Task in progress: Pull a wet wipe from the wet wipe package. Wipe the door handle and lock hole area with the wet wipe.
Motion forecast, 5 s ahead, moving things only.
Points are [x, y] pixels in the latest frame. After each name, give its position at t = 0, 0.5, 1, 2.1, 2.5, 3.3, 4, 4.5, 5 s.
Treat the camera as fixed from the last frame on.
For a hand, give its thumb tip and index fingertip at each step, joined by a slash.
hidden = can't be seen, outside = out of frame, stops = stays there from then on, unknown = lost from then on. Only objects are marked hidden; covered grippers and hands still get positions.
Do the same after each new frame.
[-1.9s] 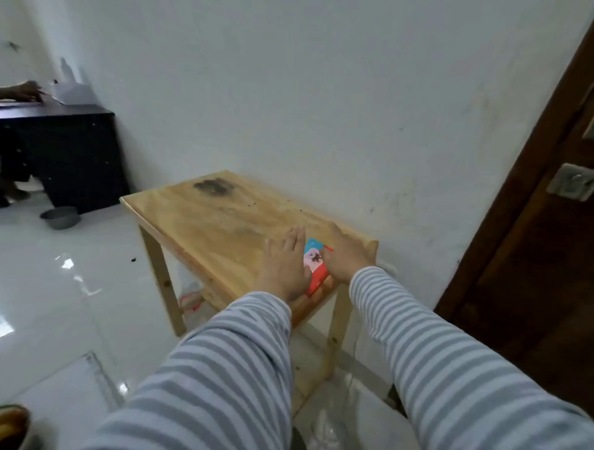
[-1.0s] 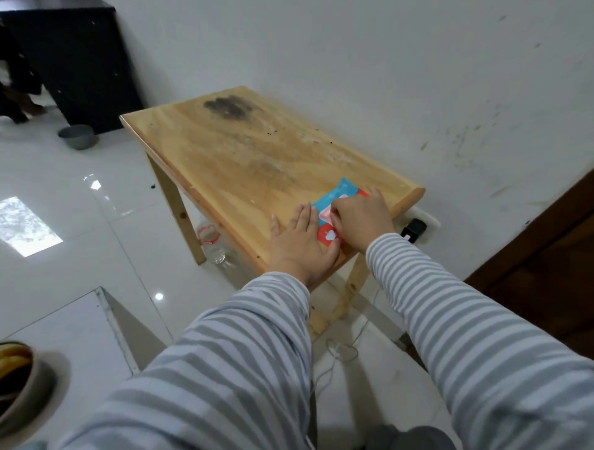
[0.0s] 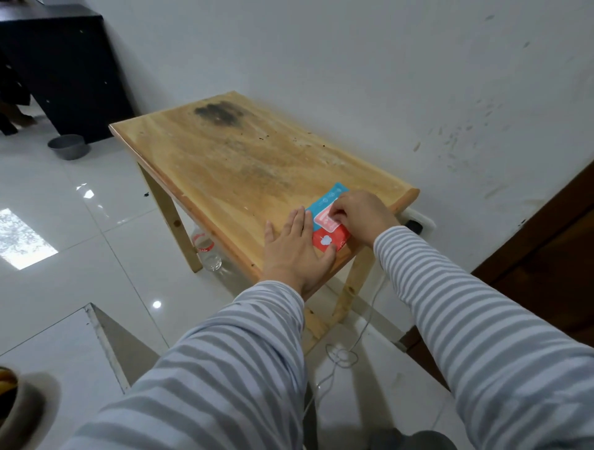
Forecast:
white wet wipe: hidden hidden hidden [347, 163] [334, 203] [344, 238] outside outside hidden
left hand: [332, 239]/[306, 206] [333, 239]/[314, 206] [334, 237]/[314, 205] [334, 240]/[314, 208] [333, 240]/[316, 211] [334, 240]/[316, 206] [589, 140]/[593, 81] outside outside
right hand: [333, 208]/[331, 209] [333, 207]/[331, 208] [336, 199]/[334, 200] [388, 96]/[381, 92] [341, 161]/[342, 162] [343, 220]/[334, 217] outside outside unknown

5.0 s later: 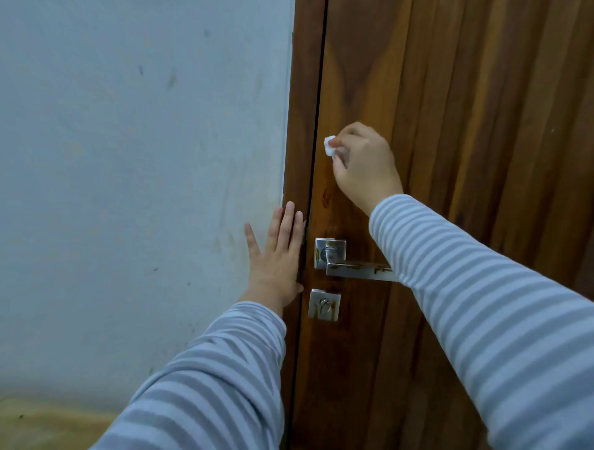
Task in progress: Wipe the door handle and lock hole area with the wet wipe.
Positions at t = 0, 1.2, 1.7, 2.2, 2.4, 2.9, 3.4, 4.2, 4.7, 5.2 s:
white wet wipe: [331, 146] [317, 210] [343, 147] [345, 193] [345, 209] [355, 242] [367, 166] [363, 225] [325, 229] [312, 246]
right hand: [339, 152]/[332, 139] [330, 205]/[321, 204] [359, 141]/[351, 139] [363, 192]/[347, 187] [359, 209]/[347, 204] [358, 232]/[359, 235] [382, 160]/[374, 159] [373, 214]/[365, 218] [335, 221]/[322, 226] [310, 233]/[315, 238]

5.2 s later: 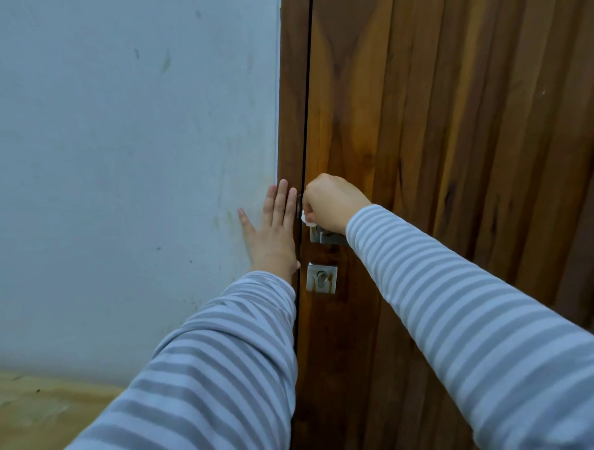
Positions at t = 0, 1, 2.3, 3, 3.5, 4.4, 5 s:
white wet wipe: [307, 219] [320, 216] [325, 232] [368, 236] [399, 239] [418, 256] [403, 247]
left hand: [298, 260]/[284, 188] [296, 260]/[283, 188] [298, 275]/[286, 220] [306, 283]/[285, 222] [308, 283]/[286, 222] [313, 284]/[287, 222] [314, 285]/[287, 222]
right hand: [305, 206]/[310, 211] [319, 204]/[311, 206] [321, 221]/[321, 221] [373, 226]/[366, 226] [404, 234]/[394, 231] [421, 239]/[412, 234] [410, 232]/[405, 226]

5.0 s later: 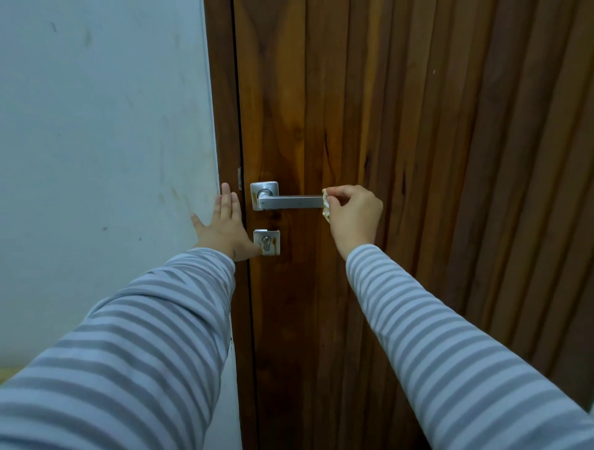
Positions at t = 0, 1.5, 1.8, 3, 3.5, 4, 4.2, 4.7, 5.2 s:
white wet wipe: [327, 206] [311, 240] [325, 217] [279, 205] [280, 227] [287, 189] [287, 174] [285, 189] [290, 253]
left hand: [259, 248]/[231, 195] [257, 245]/[232, 195] [256, 247]/[233, 194] [247, 246]/[234, 195] [242, 249]/[233, 194] [258, 246]/[233, 194] stops
right hand: [331, 193]/[327, 188] [322, 231]/[318, 221] [331, 218]/[333, 212] [276, 206]/[283, 206] [288, 230]/[290, 225] [279, 224]/[291, 192] [282, 207]/[287, 175] [294, 228]/[287, 200] [305, 276]/[293, 258]

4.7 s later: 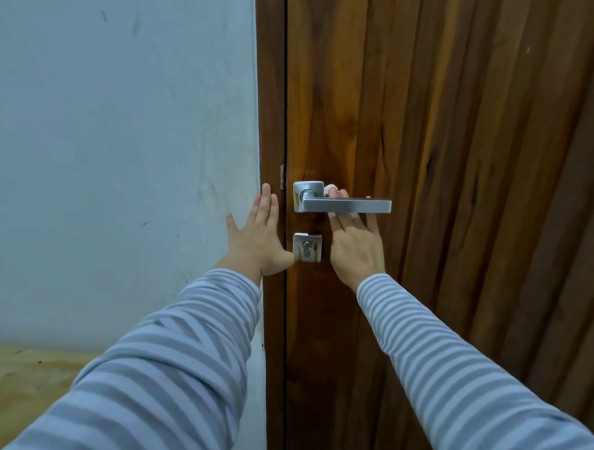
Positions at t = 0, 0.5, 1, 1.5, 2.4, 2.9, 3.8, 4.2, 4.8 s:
white wet wipe: [330, 190] [332, 261] [332, 237] [322, 188] [320, 217] [271, 197] [293, 208] [294, 236] hidden
left hand: [296, 251]/[273, 194] [298, 252]/[274, 193] [300, 251]/[274, 193] [299, 250]/[273, 194] [262, 254]/[260, 197] [261, 263]/[256, 206] [258, 265]/[255, 207] [260, 266]/[256, 207] [271, 267]/[256, 208]
right hand: [339, 234]/[332, 202] [348, 288]/[335, 266] [343, 254]/[335, 238] [316, 230]/[318, 196] [294, 231]/[313, 210] [284, 226]/[273, 189] [286, 232]/[296, 229] [310, 256]/[297, 235] [290, 232]/[290, 234]

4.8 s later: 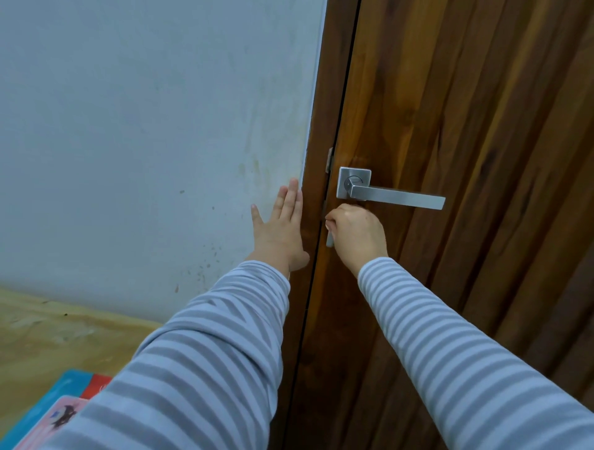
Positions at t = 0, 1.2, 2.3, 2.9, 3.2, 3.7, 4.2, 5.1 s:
white wet wipe: hidden [352, 231] [336, 252] [323, 235] [323, 245] [331, 247] [362, 255] [333, 293]
right hand: [330, 218]/[329, 220] [356, 225]/[356, 226] [343, 253]/[341, 243] [337, 234]/[331, 237] [337, 246]/[331, 250] [342, 245]/[336, 249] [365, 263]/[357, 256] [339, 294]/[334, 291]

